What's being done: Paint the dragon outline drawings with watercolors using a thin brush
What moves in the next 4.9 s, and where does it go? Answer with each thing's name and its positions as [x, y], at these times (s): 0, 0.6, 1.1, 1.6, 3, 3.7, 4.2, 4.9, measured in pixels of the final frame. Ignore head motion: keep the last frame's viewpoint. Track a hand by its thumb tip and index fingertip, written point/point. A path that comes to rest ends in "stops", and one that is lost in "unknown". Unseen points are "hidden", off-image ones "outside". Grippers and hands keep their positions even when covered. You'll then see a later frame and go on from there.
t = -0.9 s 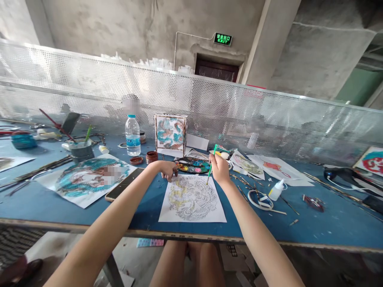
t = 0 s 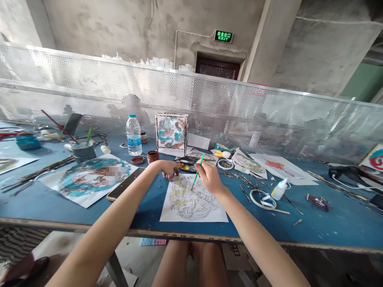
right hand: [196, 165]/[196, 172] [195, 165]/[197, 173] [195, 164]/[197, 173] [195, 165]/[197, 173] [195, 166]/[197, 175] [195, 165]/[196, 173] [194, 166]/[194, 171] [190, 170]/[192, 178]

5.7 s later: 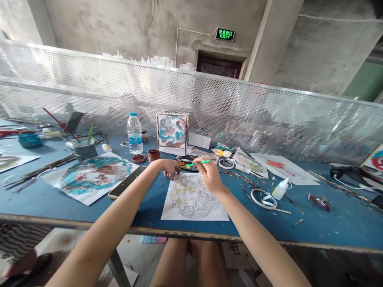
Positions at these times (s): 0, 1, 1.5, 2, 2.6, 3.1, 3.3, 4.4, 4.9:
right hand: [197, 163]/[192, 166] [197, 162]/[194, 164] [194, 164]/[190, 167] [194, 164]/[190, 166] [194, 164]/[191, 167] [195, 163]/[193, 166] [197, 161]/[194, 166] [204, 159]/[200, 161] [199, 161]/[196, 165]

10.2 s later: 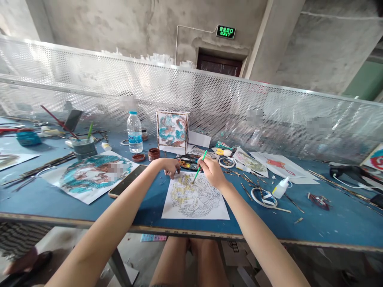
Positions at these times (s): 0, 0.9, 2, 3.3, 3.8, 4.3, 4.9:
thin green paintbrush: [200, 167] [202, 165] [203, 165] [202, 167] [201, 168] [208, 167] [205, 168]
right hand: [200, 160]/[199, 168] [201, 159]/[200, 166] [202, 159]/[200, 165] [200, 160]/[200, 168] [201, 159]/[200, 168] [208, 156]/[207, 165] [202, 161]/[203, 169]

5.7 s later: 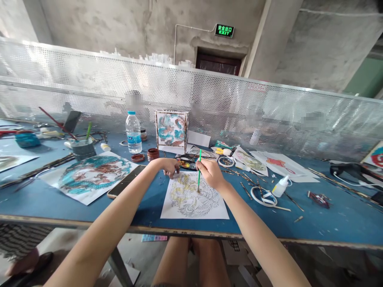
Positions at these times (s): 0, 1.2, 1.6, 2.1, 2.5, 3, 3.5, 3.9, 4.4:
thin green paintbrush: [199, 171] [201, 170] [201, 169] [201, 170] [199, 160] [198, 162] [203, 160] [204, 170] [202, 172]
left hand: [172, 180]/[178, 175] [172, 180]/[178, 175] [172, 180]/[178, 175] [172, 180]/[178, 175] [172, 180]/[178, 175] [172, 179]/[178, 175] [180, 158]/[184, 155] [175, 176]/[178, 170] [175, 178]/[177, 170]
right hand: [197, 162]/[199, 171] [199, 160]/[199, 169] [199, 159]/[200, 168] [198, 160]/[199, 170] [200, 158]/[196, 160] [198, 161]/[194, 163] [205, 157]/[202, 159] [203, 162]/[201, 167] [199, 164]/[199, 170]

